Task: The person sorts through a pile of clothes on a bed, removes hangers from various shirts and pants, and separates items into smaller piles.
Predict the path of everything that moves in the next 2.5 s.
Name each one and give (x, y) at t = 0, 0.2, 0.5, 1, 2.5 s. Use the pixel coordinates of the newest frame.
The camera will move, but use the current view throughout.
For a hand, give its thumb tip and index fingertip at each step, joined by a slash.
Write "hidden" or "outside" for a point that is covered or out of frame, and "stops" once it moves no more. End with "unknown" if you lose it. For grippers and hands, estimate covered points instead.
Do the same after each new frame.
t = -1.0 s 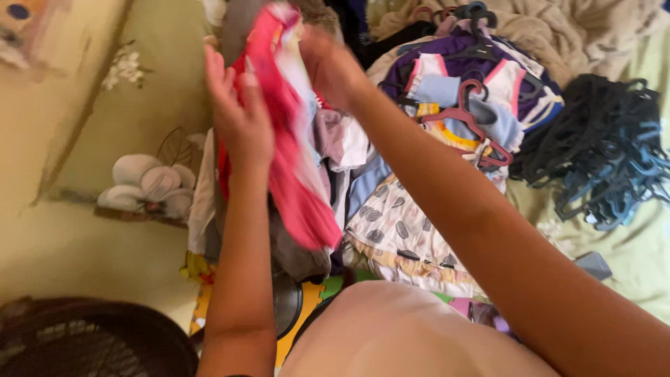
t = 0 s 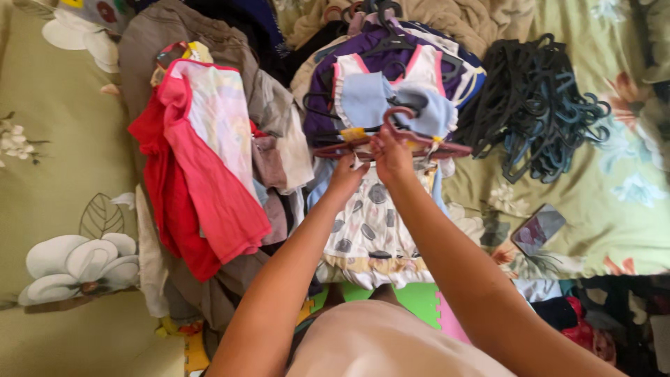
dusty pink plastic hanger: (396, 143) (404, 136) (428, 163) (510, 243) (556, 111)
white garment with gray spots: (372, 213) (373, 214) (376, 212) (394, 225) (390, 209)
left hand: (365, 162)/(354, 153) (362, 142)/(361, 147) (345, 144)/(346, 138) (411, 188)/(404, 174) (390, 174)/(391, 191)
right hand: (384, 129)/(386, 127) (393, 121)/(390, 123) (422, 134)/(415, 141) (466, 179)/(434, 195) (574, 111)/(536, 127)

